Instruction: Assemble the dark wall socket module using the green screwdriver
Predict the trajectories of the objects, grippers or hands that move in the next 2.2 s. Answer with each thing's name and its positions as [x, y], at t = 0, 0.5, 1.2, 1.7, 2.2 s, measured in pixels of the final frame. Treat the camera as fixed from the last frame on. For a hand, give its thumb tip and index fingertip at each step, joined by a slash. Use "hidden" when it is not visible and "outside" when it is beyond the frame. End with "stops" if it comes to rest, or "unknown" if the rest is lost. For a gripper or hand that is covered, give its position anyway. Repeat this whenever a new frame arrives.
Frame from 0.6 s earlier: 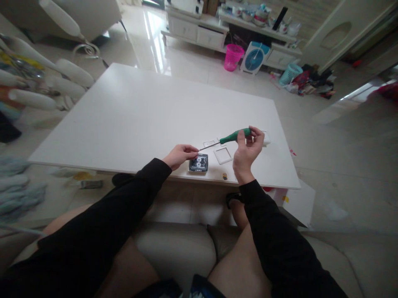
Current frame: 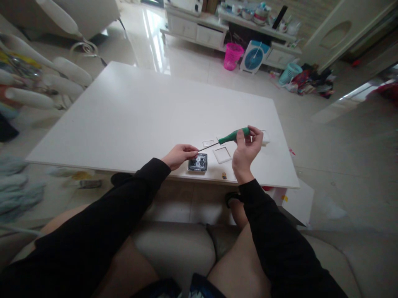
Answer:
green-handled screwdriver: [226, 139] [226, 136] [225, 137] [218, 141] [213, 144]
left hand: [201, 153]/[197, 152] [199, 150]/[197, 149] [194, 147]/[194, 149] [192, 174]/[196, 157] [194, 174]/[198, 155]
right hand: [240, 130]/[248, 127] [235, 131]/[249, 123] [233, 132]/[247, 124] [222, 137]/[235, 127] [214, 144]/[224, 132]

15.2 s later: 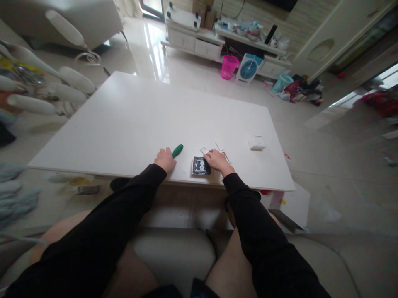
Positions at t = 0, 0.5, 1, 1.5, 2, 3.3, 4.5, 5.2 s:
white rocker switch cover: [205, 151] [208, 150] [204, 144] [203, 156] [198, 156] [206, 165] stops
left hand: [174, 160]/[170, 154] [183, 155]/[178, 149] [189, 150]/[190, 148] [205, 156]/[202, 157] [200, 152]/[197, 154] [196, 175]/[199, 159] stops
right hand: [204, 154]/[204, 159] [209, 155]/[206, 155] [209, 152]/[208, 153] [203, 158]/[206, 156] [197, 162]/[197, 149] [205, 172]/[202, 161] stops

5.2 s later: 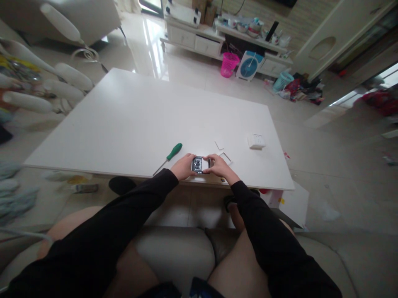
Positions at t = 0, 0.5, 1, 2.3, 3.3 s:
white rocker switch cover: [220, 145] [220, 145] [210, 151] [197, 166] [196, 166]
right hand: [204, 172]/[203, 160] [216, 158]/[218, 150] [212, 154]/[208, 150] [199, 174]/[193, 161] [199, 174]/[197, 164]

